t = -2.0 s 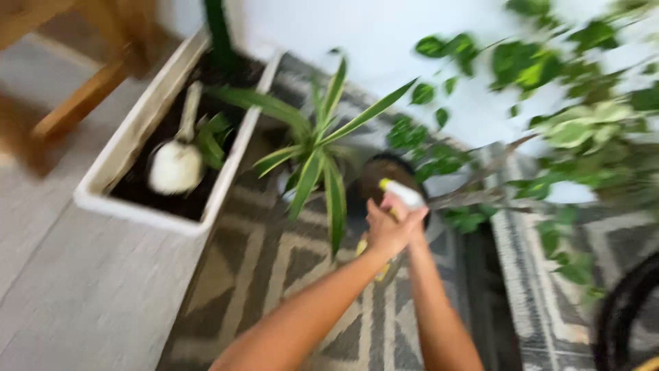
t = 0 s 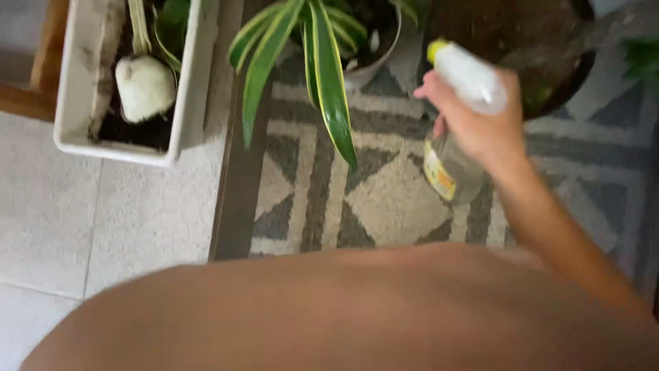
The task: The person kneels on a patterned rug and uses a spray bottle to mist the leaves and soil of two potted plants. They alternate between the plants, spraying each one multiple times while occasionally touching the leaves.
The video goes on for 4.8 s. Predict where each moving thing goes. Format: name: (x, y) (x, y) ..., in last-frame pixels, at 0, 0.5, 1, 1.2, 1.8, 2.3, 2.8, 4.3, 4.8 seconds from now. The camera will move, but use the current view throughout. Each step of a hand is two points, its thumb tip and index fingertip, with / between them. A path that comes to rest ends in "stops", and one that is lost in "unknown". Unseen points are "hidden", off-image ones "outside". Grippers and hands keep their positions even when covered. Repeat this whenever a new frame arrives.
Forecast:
clear spray bottle with white and yellow trigger head: (460, 129) (474, 134) (502, 171) (497, 170) (501, 179) (485, 190) (437, 144) (322, 224) (311, 210)
right hand: (429, 86)/(429, 72) (437, 80)/(438, 74) (471, 104)/(473, 90) (458, 105)/(458, 100) (465, 109)/(463, 137) (446, 113)/(445, 140) (419, 81)/(428, 78) (417, 141)/(429, 124) (416, 153)/(427, 128)

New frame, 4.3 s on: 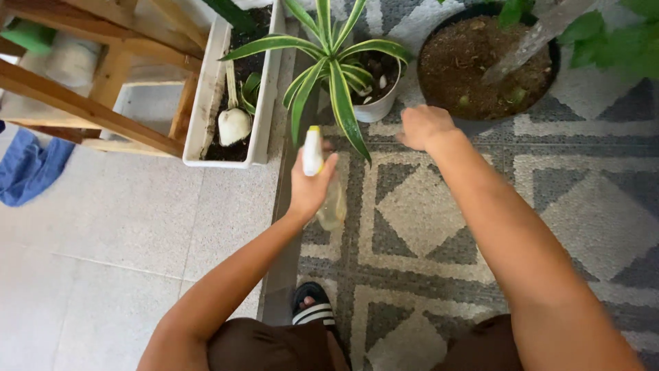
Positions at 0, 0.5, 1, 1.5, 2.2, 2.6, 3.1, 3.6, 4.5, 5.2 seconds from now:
clear spray bottle with white and yellow trigger head: (323, 180) (322, 185) (331, 190) (416, 175) (432, 132) (427, 117) (421, 128) (405, 137) (418, 119) (445, 119)
left hand: (340, 157)/(325, 142) (344, 167)/(330, 168) (352, 162)/(341, 162) (414, 209)/(391, 181) (336, 157)/(328, 146) (349, 160)/(345, 162) (341, 141)/(349, 148) (318, 122)/(319, 116) (330, 135)/(307, 96) (350, 183)/(339, 172)
right hand: (400, 134)/(411, 125) (400, 143)/(411, 128) (373, 197)/(387, 167) (397, 153)/(411, 143) (410, 94)/(413, 86) (404, 77)/(403, 71) (372, 106)/(373, 91) (359, 120)/(364, 109) (376, 90)/(380, 94) (404, 82)/(414, 63)

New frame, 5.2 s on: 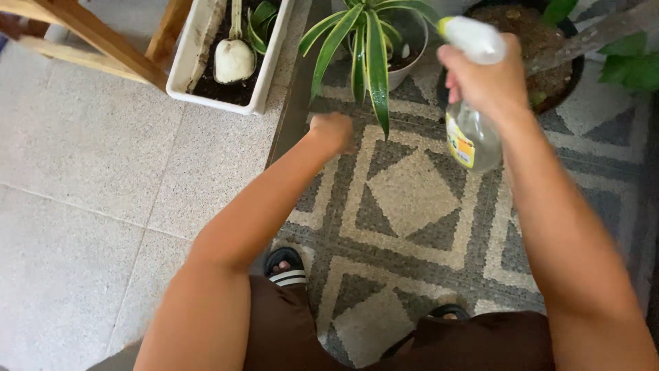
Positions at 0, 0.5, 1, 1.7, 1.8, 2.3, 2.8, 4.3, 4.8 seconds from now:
clear spray bottle with white and yellow trigger head: (474, 103) (460, 111) (469, 113) (467, 115) (462, 112) (473, 113) (486, 119) (451, 122) (421, 116)
left hand: (348, 153)/(338, 139) (345, 137)/(333, 132) (337, 136)/(326, 126) (324, 137)/(314, 127) (323, 136)/(316, 125) (323, 135)/(315, 125) (324, 137)/(315, 125) (352, 110)/(353, 104) (351, 91)/(353, 84)
right hand: (442, 55)/(455, 35) (440, 67)/(441, 65) (454, 77)/(455, 62) (448, 80)/(450, 73) (440, 78)/(445, 68) (457, 77)/(458, 73) (478, 79)/(475, 78) (430, 84)/(432, 73) (400, 81)/(402, 74)

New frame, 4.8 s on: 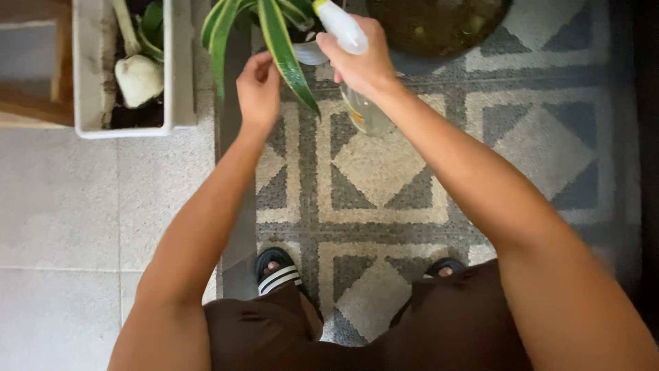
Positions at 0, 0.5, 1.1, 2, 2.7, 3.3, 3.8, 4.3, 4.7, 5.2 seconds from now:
clear spray bottle with white and yellow trigger head: (356, 74) (356, 63) (289, 70) (162, 82) (188, 89) (148, 91) (120, 87) (120, 104) (127, 146) (127, 168)
left hand: (277, 64)/(277, 55) (365, 109)/(302, 22) (302, 28)/(288, 1) (140, 7)/(162, 42) (175, 25)/(200, 48) (102, 23)/(145, 49) (45, 11)/(99, 25) (62, 28)/(111, 54) (109, 87)/(132, 114) (118, 114)/(137, 135)
right hand: (321, 40)/(323, 31) (317, 13)/(316, 5) (282, 8)/outside (378, 80)/(383, 67) (376, 93)/(383, 78) (377, 91)/(385, 79) (373, 90)/(378, 76) (374, 89)/(380, 74) (368, 92)/(375, 82) (368, 94)/(372, 81)

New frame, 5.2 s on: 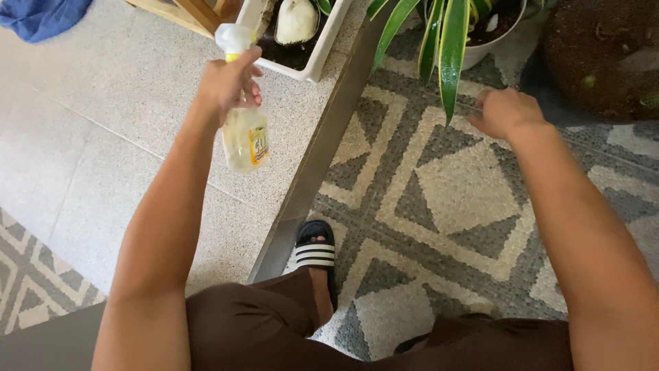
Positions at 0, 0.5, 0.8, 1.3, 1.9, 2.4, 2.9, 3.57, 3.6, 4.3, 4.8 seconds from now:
clear spray bottle with white and yellow trigger head: (242, 103) (238, 94) (266, 76) (294, 34) (301, 40) (389, 38) (548, 78) (576, 62) (577, 62) (575, 58) (573, 41)
left hand: (257, 54)/(261, 78) (249, 42)/(248, 68) (274, 15)/(280, 30) outside outside outside (568, 124)/(507, 40) (490, 152)/(484, 153) (488, 153)/(481, 155) (528, 47)/(501, 17) (532, 89)/(505, 21)
right hand: (474, 121)/(483, 109) (479, 121)/(489, 110) (481, 118)/(490, 106) (501, 116)/(514, 104) (499, 116)/(512, 103) outside (527, 59)/(562, 22) outside outside outside outside

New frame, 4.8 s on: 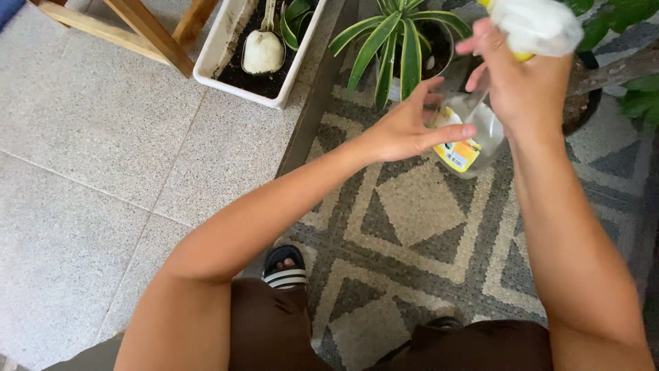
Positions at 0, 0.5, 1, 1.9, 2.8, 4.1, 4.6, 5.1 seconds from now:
clear spray bottle with white and yellow trigger head: (489, 101) (493, 99) (508, 110) (505, 123) (509, 117) (502, 126) (502, 123) (512, 116)
left hand: (467, 135)/(437, 80) (470, 169)/(447, 86) (412, 148)/(385, 144) (398, 169)/(379, 159) (397, 179)/(379, 166) (392, 171)/(375, 157) stops
right hand: (475, 25)/(495, 3) (497, 26)/(507, 0) (517, 58)/(522, 38) (528, 63)/(511, 60) (540, 61)/(517, 54) (511, 70)/(502, 70) (513, 63)/(499, 59) (552, 58)/(523, 63)

